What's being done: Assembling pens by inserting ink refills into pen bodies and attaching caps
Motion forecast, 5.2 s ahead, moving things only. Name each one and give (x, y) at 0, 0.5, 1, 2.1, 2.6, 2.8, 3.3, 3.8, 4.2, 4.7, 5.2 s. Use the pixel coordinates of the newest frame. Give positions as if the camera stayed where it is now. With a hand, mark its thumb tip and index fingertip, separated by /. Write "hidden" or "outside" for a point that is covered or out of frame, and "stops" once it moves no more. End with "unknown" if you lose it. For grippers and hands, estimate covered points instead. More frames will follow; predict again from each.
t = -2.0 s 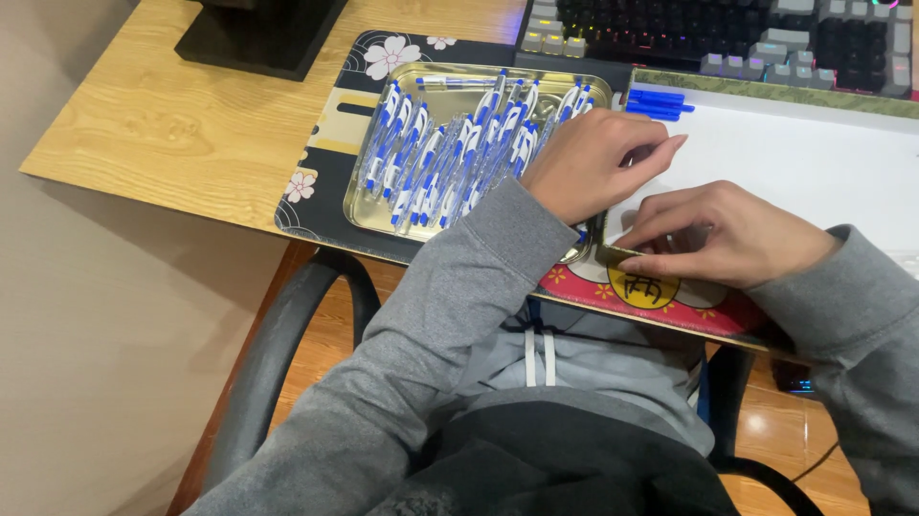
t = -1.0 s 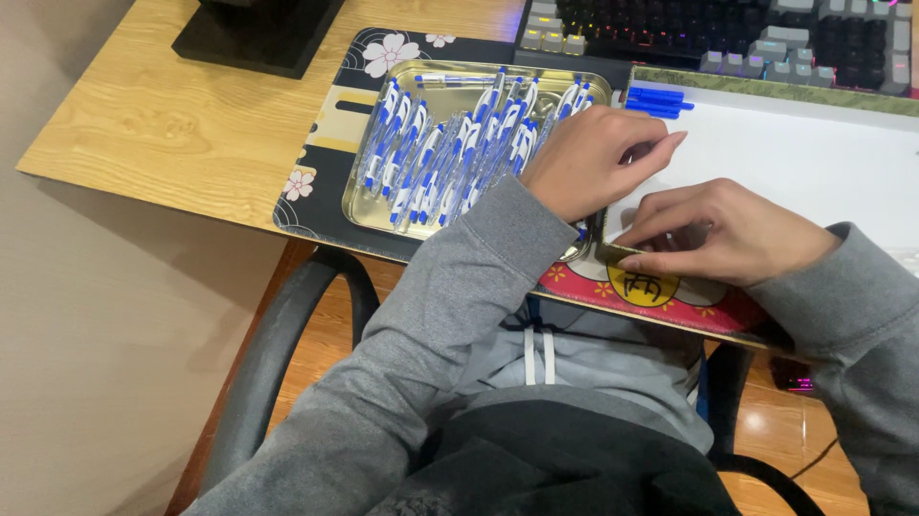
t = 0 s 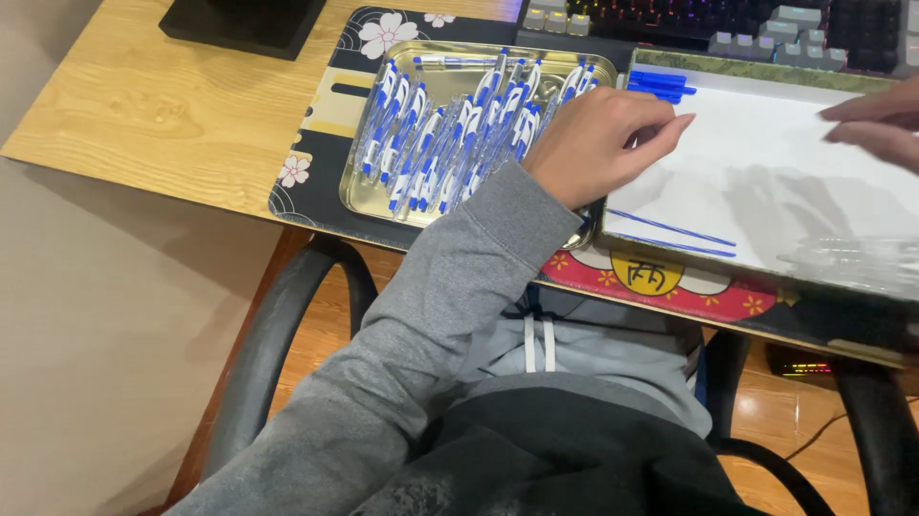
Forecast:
clear pen barrel with white clip: hidden hidden hidden (472, 93) (513, 32) (555, 45) (667, 79) (671, 83) (695, 71) (705, 80) (655, 122)
blue pen plunger cap: hidden hidden hidden hidden hidden hidden hidden hidden hidden (778, 7) (752, 37)
left hand: (686, 120)/(639, 152) (660, 82)/(623, 117) (497, 35)/(485, 67) (488, 84)/(487, 88) (559, 4)/(549, 10) unknown

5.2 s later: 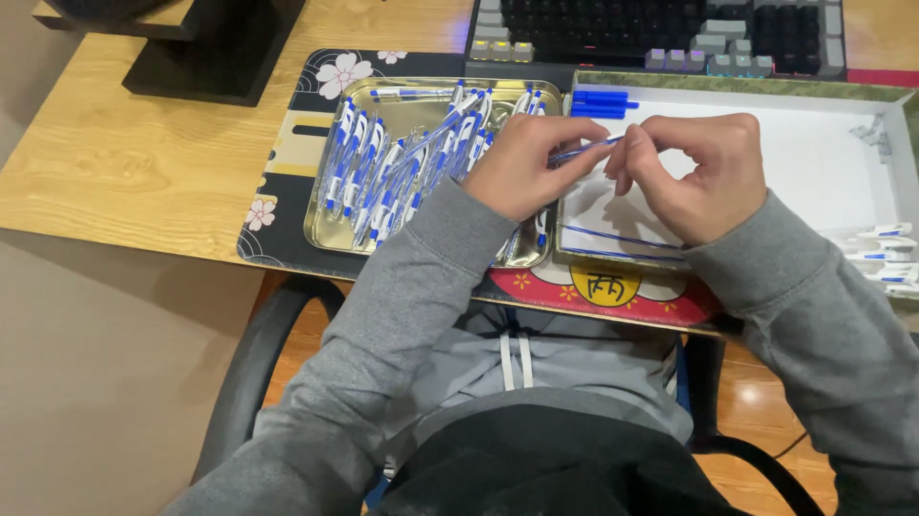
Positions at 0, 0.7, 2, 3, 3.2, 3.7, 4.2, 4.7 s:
clear pen barrel with white clip: (589, 148) (591, 133) (581, 135) (604, 139) (599, 136) (585, 126) (578, 139) (589, 124)
blue pen plunger cap: (661, 69) (648, 99) (627, 100) (678, 127) (689, 113) (713, 84) (714, 88) (705, 92)
left hand: (608, 148)/(613, 145) (598, 143)/(615, 113) (592, 140)/(614, 107) (606, 149)/(619, 129) (602, 146)/(615, 126) (574, 129)/(582, 143) (601, 145)/(579, 153) (564, 150)/(639, 101)
right hand: (632, 127)/(621, 186) (661, 120)/(639, 183) (584, 188)/(602, 206) (675, 96)/(674, 146) (681, 75)/(678, 166) (776, 37)/(733, 107) (779, 34)/(739, 95) (758, 38)/(717, 102)

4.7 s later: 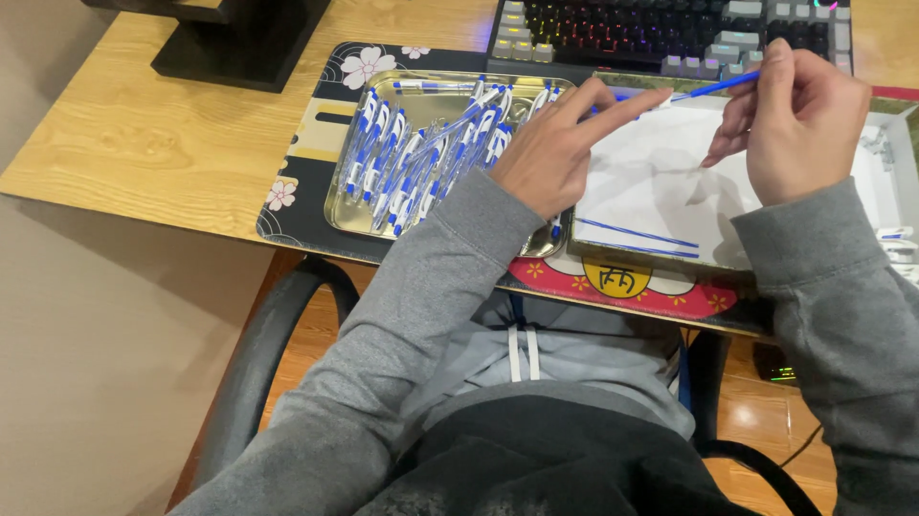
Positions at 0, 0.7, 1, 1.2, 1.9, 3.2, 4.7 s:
clear pen barrel with white clip: (610, 116) (584, 139) (585, 141) (584, 140) (579, 137) (575, 146) (576, 147)
blue pen plunger cap: (725, 86) (630, 155) hidden hidden hidden (615, 117) (615, 117)
left hand: (584, 142)/(661, 94) (630, 140)/(589, 150) (629, 144)/(592, 151) (634, 141)/(587, 157) (627, 140)/(583, 148) (623, 145)/(579, 162) (625, 148)/(585, 166)
right hand: (775, 40)/(733, 101) (635, 161)/(631, 153) (623, 168)/(616, 160) (628, 162)/(629, 157) (634, 123)/(633, 117) (756, 61)/(760, 71) (762, 60)/(757, 82)

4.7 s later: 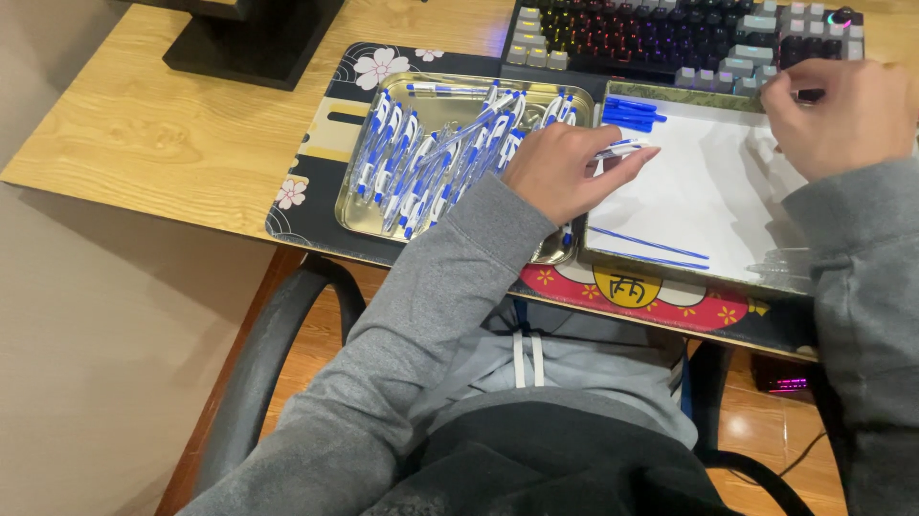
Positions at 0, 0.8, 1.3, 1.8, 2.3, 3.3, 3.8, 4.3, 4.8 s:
clear pen barrel with white clip: (596, 155) (613, 153) (611, 146) (622, 129) (615, 135) (602, 153) stops
thin blue ink refill: hidden hidden (638, 185) (706, 113) (728, 105) (676, 166) (655, 192) (623, 229) (649, 248)
left hand: (647, 157)/(603, 174) (633, 162)/(648, 154) (629, 147)/(633, 153) (598, 150)/(688, 104) (632, 148)/(682, 109) (630, 148)/(651, 134) (629, 150)/(650, 135) (629, 147)/(650, 127) (632, 152)/(655, 137)
right hand: (781, 74)/(774, 95) (653, 181)/(650, 170) (646, 201)/(637, 195) (735, 95)/(718, 117) (789, 61)/(757, 83) unknown

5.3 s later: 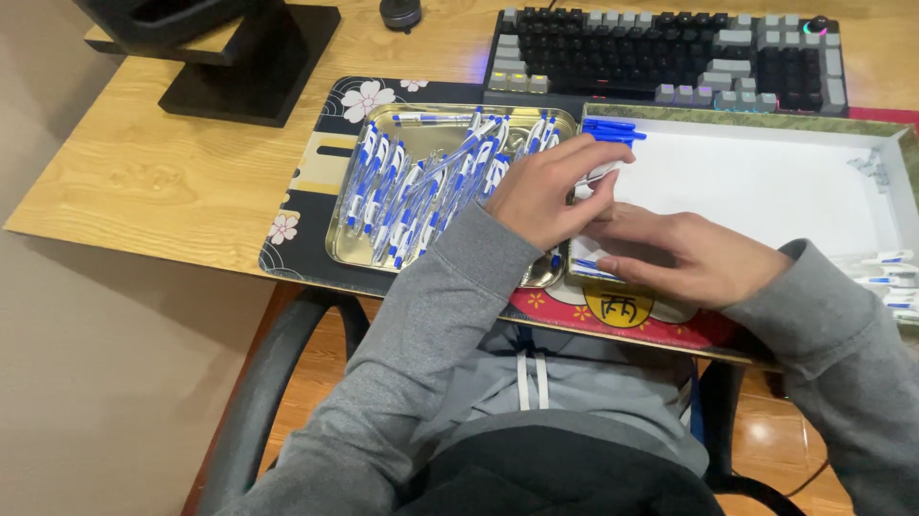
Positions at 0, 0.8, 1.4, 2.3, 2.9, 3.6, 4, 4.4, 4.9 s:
clear pen barrel with white clip: (582, 181) (577, 179) (582, 183) (582, 152) (575, 157) (580, 169) (583, 176) (590, 180) (591, 181)
thin blue ink refill: (610, 271) (616, 279) (615, 271) (627, 262) (624, 263) (620, 266) (637, 264) (637, 264) (632, 282)
thin blue ink refill: (610, 275) (613, 283) (631, 287) (631, 287) (631, 287) (631, 287) (631, 287) (631, 287) (637, 297)
left hand: (610, 176)/(631, 161) (605, 176)/(625, 160) (613, 182)/(633, 160) (624, 189)/(612, 197) (611, 187)/(617, 187) (608, 194)/(618, 182) (611, 191)/(622, 181) (620, 192)/(629, 184) (622, 194)/(629, 182)
right hand: (608, 266)/(578, 244) (643, 282)/(611, 251) (617, 251)/(589, 238) (625, 215)/(614, 211) (614, 274)/(609, 260) (615, 270)/(619, 263) (707, 196)/(714, 192) (895, 138)/(886, 136) (660, 300)/(629, 285)

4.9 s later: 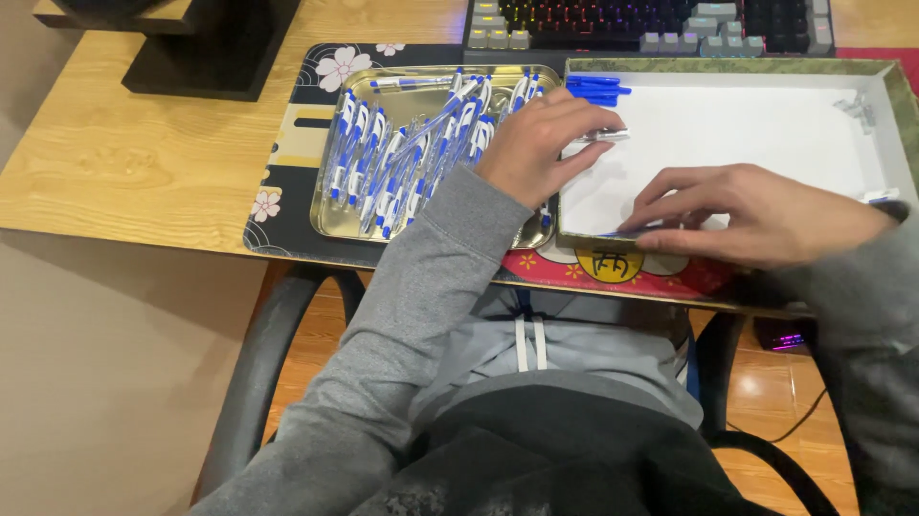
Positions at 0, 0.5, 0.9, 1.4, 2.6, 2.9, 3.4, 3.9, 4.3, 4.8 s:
clear pen barrel with white clip: (579, 136) (577, 138) (575, 141) (592, 150) (813, 175) (820, 165) (835, 178) (854, 182) (855, 197) (842, 224)
right hand: (651, 248)/(621, 235) (576, 253)/(570, 243) (590, 264)/(567, 233) (616, 173)/(605, 176) (841, 149)/(840, 141) (769, 161)/(771, 153) (770, 170)/(787, 200) (790, 172)/(799, 193) (808, 184)/(815, 195) (795, 202)/(805, 212)

